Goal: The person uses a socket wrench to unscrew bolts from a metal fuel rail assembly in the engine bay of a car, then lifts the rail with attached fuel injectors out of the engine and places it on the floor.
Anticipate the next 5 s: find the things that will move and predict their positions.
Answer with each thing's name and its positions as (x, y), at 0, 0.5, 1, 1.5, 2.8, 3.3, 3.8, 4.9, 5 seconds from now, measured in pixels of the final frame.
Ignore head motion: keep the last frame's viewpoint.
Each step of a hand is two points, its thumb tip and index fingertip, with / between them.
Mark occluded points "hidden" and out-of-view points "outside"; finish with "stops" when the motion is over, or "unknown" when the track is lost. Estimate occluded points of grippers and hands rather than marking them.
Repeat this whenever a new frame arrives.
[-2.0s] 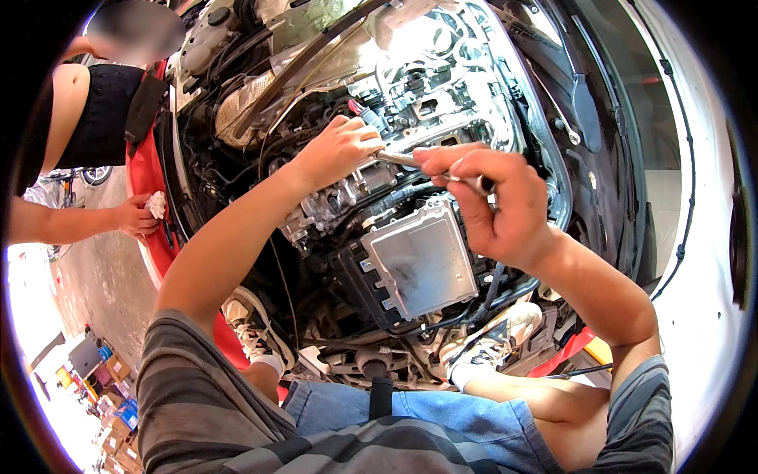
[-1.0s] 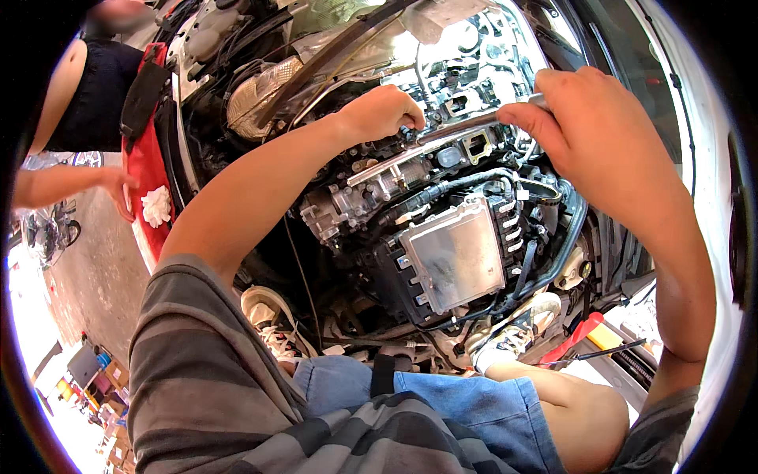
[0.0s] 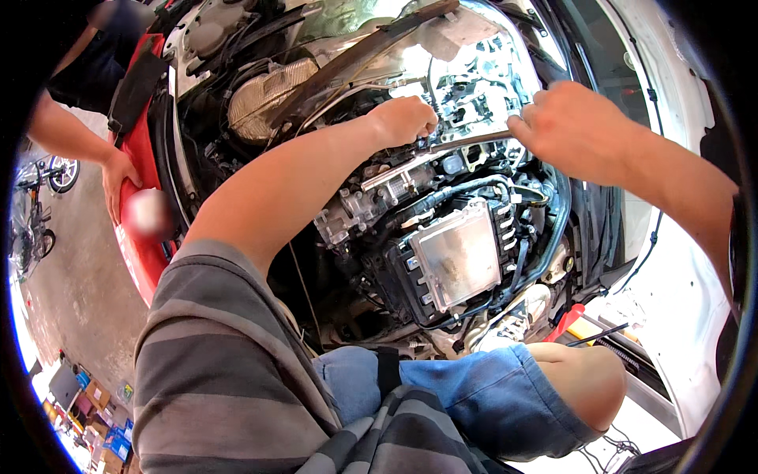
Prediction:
right hand: (543, 138)/(541, 131) (530, 152)/(531, 143) (534, 149)/(530, 139) (532, 156)/(537, 143) (536, 153)/(538, 155) (522, 164)/(522, 159) (524, 162)/(524, 149) (497, 158)/(498, 154) (492, 151)/(490, 144)

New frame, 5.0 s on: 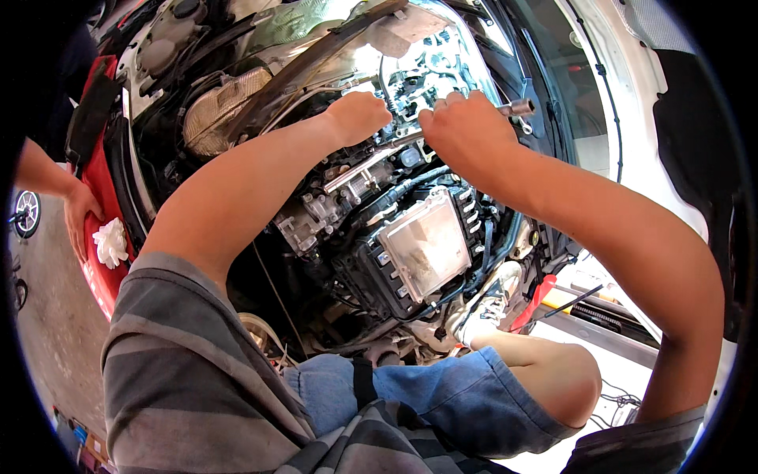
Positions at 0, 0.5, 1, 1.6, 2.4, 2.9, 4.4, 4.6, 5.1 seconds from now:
long steel socket wrench: (448, 124) (453, 130) (455, 134) (450, 147) (454, 127) (462, 135) (466, 141) (458, 124) (456, 124)
right hand: (448, 140)/(446, 133) (449, 143)/(452, 142) (444, 155)/(441, 148) (442, 153)/(446, 154) (431, 147)/(430, 147) (428, 154)/(426, 152) (421, 150)/(422, 151) (415, 149)/(419, 153) (414, 150)/(416, 150)

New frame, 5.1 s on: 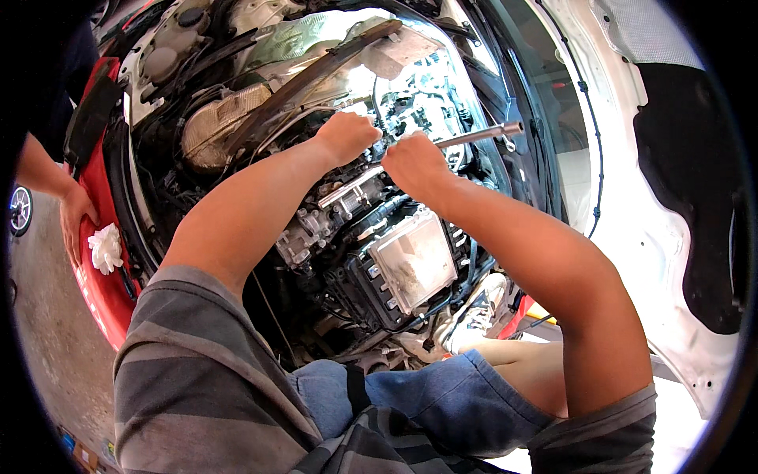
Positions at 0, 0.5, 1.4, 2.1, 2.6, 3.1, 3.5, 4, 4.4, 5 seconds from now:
long steel socket wrench: (444, 143) (446, 144) (448, 154) (451, 164) (446, 152) (451, 157) (455, 168) (451, 158) (452, 151) (456, 162)

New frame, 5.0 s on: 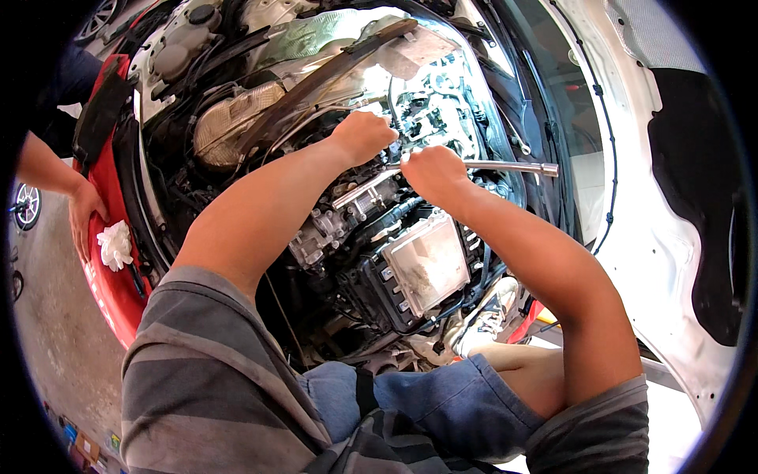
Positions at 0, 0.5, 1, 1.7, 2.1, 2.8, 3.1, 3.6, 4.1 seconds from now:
long steel socket wrench: (471, 165) (470, 179) (497, 243) (518, 240) (510, 231) (516, 207) stops
left hand: (379, 140)/(382, 142) (377, 140)/(380, 142) (373, 172)/(377, 167) (348, 176)/(347, 173) (362, 179)/(367, 178) (349, 175)/(318, 184) (354, 176)/(332, 180) stops
right hand: (419, 173)/(419, 175) (418, 181)/(415, 179) (483, 249)/(474, 238) (514, 243)/(511, 234) (510, 232)/(503, 229) (515, 195)/(507, 201) stops

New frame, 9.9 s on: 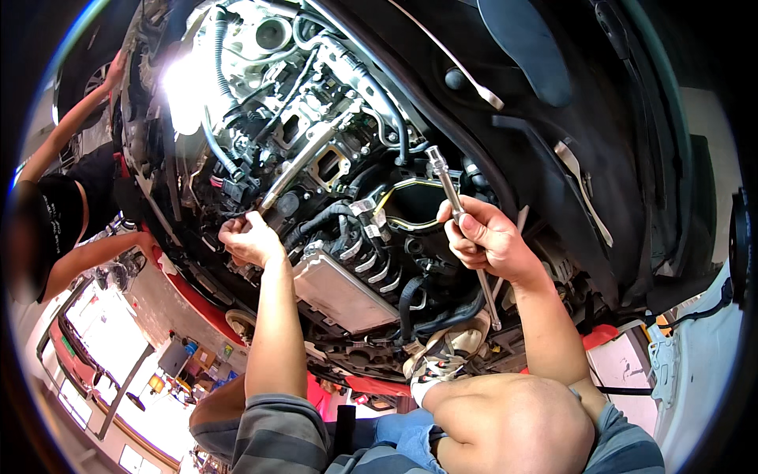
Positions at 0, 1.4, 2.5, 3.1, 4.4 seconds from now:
long steel socket wrench: (467, 233) (394, 350) (217, 267) (196, 258) hidden
left hand: (247, 213)/(237, 222) (352, 306)/(342, 286) (245, 228)/(250, 221) (246, 233)/(237, 218) (238, 225)/(230, 220)
right hand: (462, 216)/(442, 222) (371, 320)/(367, 320) (171, 318)/(180, 337) (155, 310)/(148, 313) (197, 271)/(199, 259)

